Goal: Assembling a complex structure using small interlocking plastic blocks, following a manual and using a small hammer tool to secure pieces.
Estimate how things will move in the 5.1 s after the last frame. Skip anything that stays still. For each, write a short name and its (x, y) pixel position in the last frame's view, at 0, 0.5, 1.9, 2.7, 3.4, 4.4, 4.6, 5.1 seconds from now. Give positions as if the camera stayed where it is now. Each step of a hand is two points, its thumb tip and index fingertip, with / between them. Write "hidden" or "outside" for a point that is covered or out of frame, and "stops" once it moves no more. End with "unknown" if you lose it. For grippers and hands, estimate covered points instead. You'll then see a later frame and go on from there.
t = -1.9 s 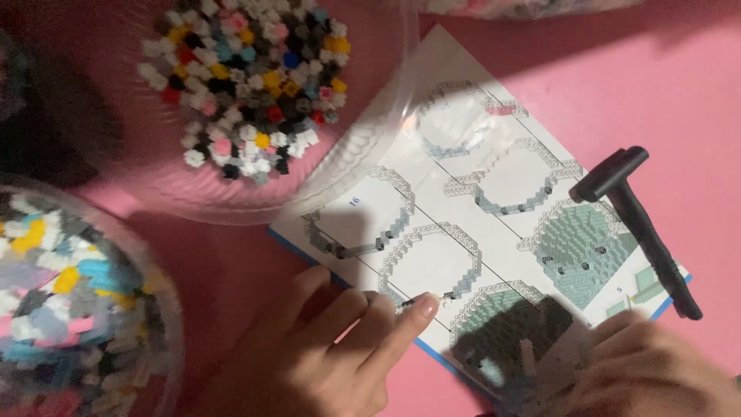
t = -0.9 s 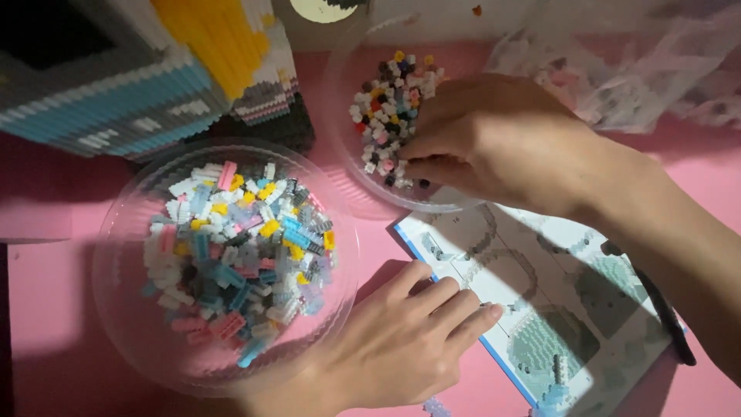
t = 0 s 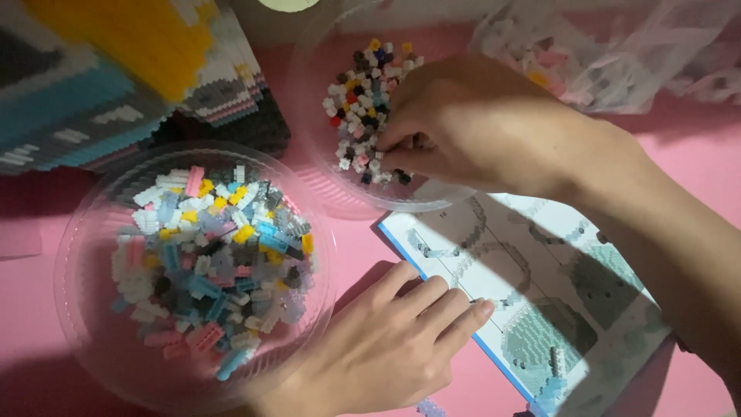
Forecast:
small black hammer: (647, 282) (647, 282) (647, 282) (647, 282) (647, 282) (557, 362) (550, 349) (589, 353)
tiny white block: (377, 151) hidden (504, 302) (493, 304) (491, 303) (500, 300) stops
left hand: (449, 335)/(486, 303) (456, 338)/(488, 301) (445, 319)/(482, 294) (442, 315)/(478, 292) (444, 318)/(478, 293) (466, 301)/(482, 297) (455, 301)/(484, 296) (442, 307)/(487, 293)

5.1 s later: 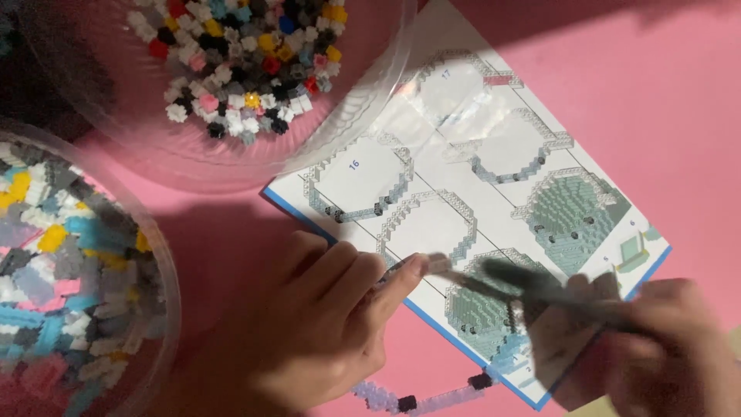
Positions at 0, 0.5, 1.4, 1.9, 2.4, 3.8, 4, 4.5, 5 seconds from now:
small black hammer: (562, 297) (666, 159) (657, 173) (628, 140) stops
long white block: hidden hidden hidden hidden hidden (496, 250) (493, 251) (472, 268) (453, 268)
left hand: (371, 285)/(425, 261) (391, 298)/(419, 264) (412, 315)/(405, 249) (378, 312)/(421, 268) (276, 311)/(299, 262) (394, 273)/(424, 253) (396, 274)/(420, 249) (397, 273)/(416, 247) (396, 268)/(413, 245)
right hand: (623, 314)/(606, 293) (693, 219)/(690, 214) (712, 219)/(707, 207) (337, 391)/(333, 314) (16, 381)/(71, 372) (499, 270)/(500, 234) (505, 266)/(504, 243) (483, 284)/(479, 257) (466, 278)/(462, 255)

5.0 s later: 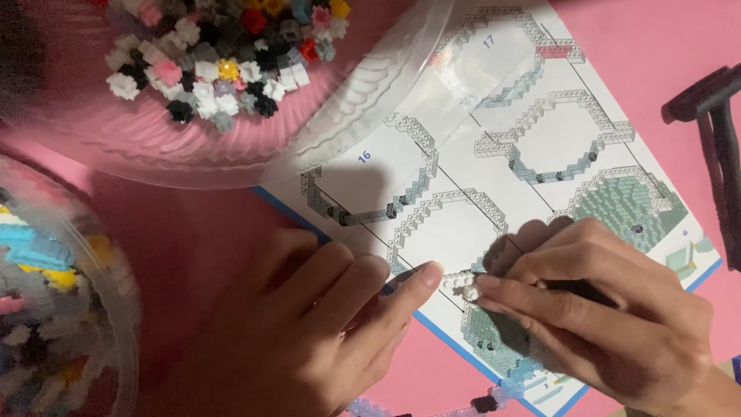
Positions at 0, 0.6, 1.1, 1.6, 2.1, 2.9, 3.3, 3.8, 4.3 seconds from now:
ring-shaped block assembly: (435, 351) (435, 351) (435, 351) (435, 351) (435, 351) (486, 361) (497, 384) stops
long white block: (472, 293) (470, 291) (469, 293) (467, 288) (466, 291) (473, 292) (482, 292) (482, 294) (486, 325)
left hand: (404, 292)/(427, 269) (397, 290)/(426, 269) (402, 295)/(426, 267) (398, 289)/(431, 270) (410, 296)/(432, 272) (456, 398)/(434, 307) outside/(451, 333) outside/(433, 345) (475, 415)/(437, 338)
right hand: (487, 306)/(485, 279) (491, 299)/(484, 277) (489, 301)/(480, 277) (489, 313)/(479, 279) (494, 298)/(488, 280) (521, 298)/(490, 280) (504, 329)/(534, 280) (498, 289)/(503, 286) (505, 324)/(499, 308)

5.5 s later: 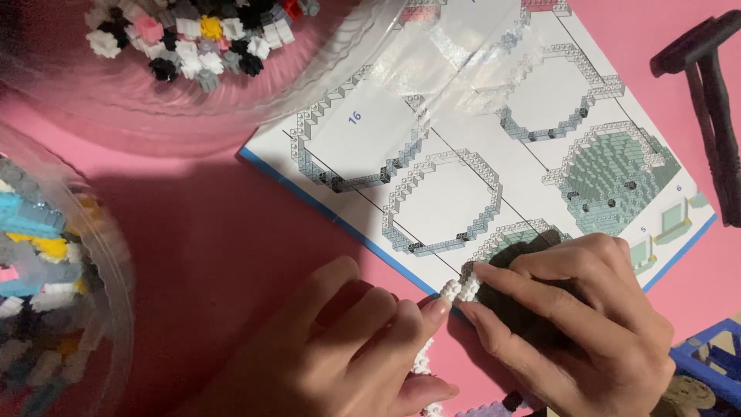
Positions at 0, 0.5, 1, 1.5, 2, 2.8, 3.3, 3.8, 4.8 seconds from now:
small black hammer: (714, 110) (714, 110) (714, 110) (726, 111) outside (532, 297) (663, 168) (643, 178) (646, 181)
ring-shaped block assembly: (489, 347) (488, 349) (491, 347) (496, 347) (496, 367) (488, 369) (477, 343) (465, 342) (462, 331)
long white block: (470, 286) (469, 286) (473, 283) (476, 286) (476, 286) (471, 268) (467, 254) (490, 266) hidden
left hand: (467, 379)/(445, 294) (464, 379)/(444, 293) (472, 382)/(442, 291) (473, 364)/(439, 295) (460, 382)/(446, 307) (442, 366)/(460, 304) (443, 331)/(429, 300) (447, 321)/(461, 278) (478, 381)/(486, 269)
right hand: (466, 303)/(480, 267) (466, 303)/(482, 267) (463, 298)/(485, 273) (676, 197)/(718, 151) outside (619, 333)/(598, 317) (725, 235)/(726, 224) (676, 226)/(700, 226) (658, 239)/(699, 229)

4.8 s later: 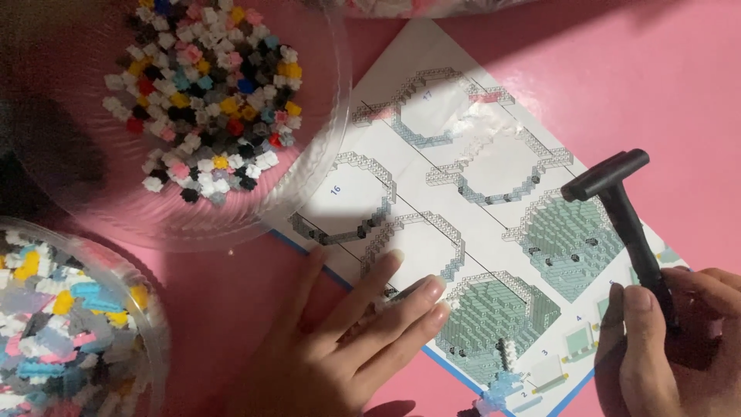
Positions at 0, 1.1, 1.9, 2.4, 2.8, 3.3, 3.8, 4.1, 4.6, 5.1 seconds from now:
small black hammer: (629, 229) (605, 246) (604, 218) stops
left hand: (427, 406)/(442, 309) outside/(380, 314) outside/(374, 320) (350, 402)/(369, 324) (341, 407)/(374, 332) (353, 399)/(378, 325) (341, 409)/(373, 333) (344, 396)/(373, 339) (339, 400)/(371, 337) (332, 416)/(361, 336)
right hand: (633, 288)/(672, 280) (577, 312)/(617, 248) outside unknown

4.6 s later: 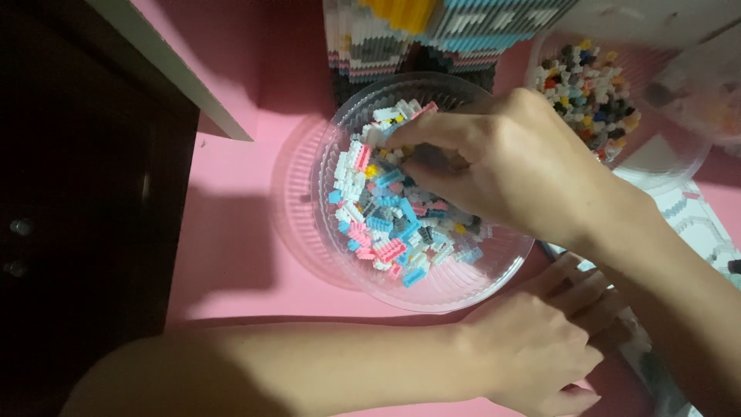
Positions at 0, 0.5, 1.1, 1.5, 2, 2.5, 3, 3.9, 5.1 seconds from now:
ring-shaped block assembly: hidden hidden (660, 393) (667, 381) (668, 377) (673, 376) (661, 371) stops
instruction manual sheet: (677, 232) (665, 262) (655, 290) (631, 291) stops
long white block: hidden hidden (650, 328) (670, 322) (665, 313) hidden hidden (673, 316) (673, 316)
short white block: hidden hidden hidden hidden (700, 332) (696, 340) (732, 334) stops
long white block: hidden (464, 165) (710, 335) (716, 337) (724, 341) (724, 341) (724, 341) (679, 339) (637, 338)
left hand: (596, 393)/(590, 351) (607, 401)/(593, 347) (640, 338)/(609, 335) (628, 336)/(593, 344) (634, 348)/(607, 341) (629, 339)/(662, 320) (645, 334)/(651, 316) (623, 345)/(630, 313) (598, 362)/(626, 321)
right hand: (408, 165)/(393, 139) (473, 174)/(483, 159) (718, 347)/(714, 335) (718, 347)/(715, 331) (734, 363)/outside (713, 352)/(719, 323) (733, 372)/(730, 369) (702, 341)/(685, 333) (644, 340)/(651, 329)

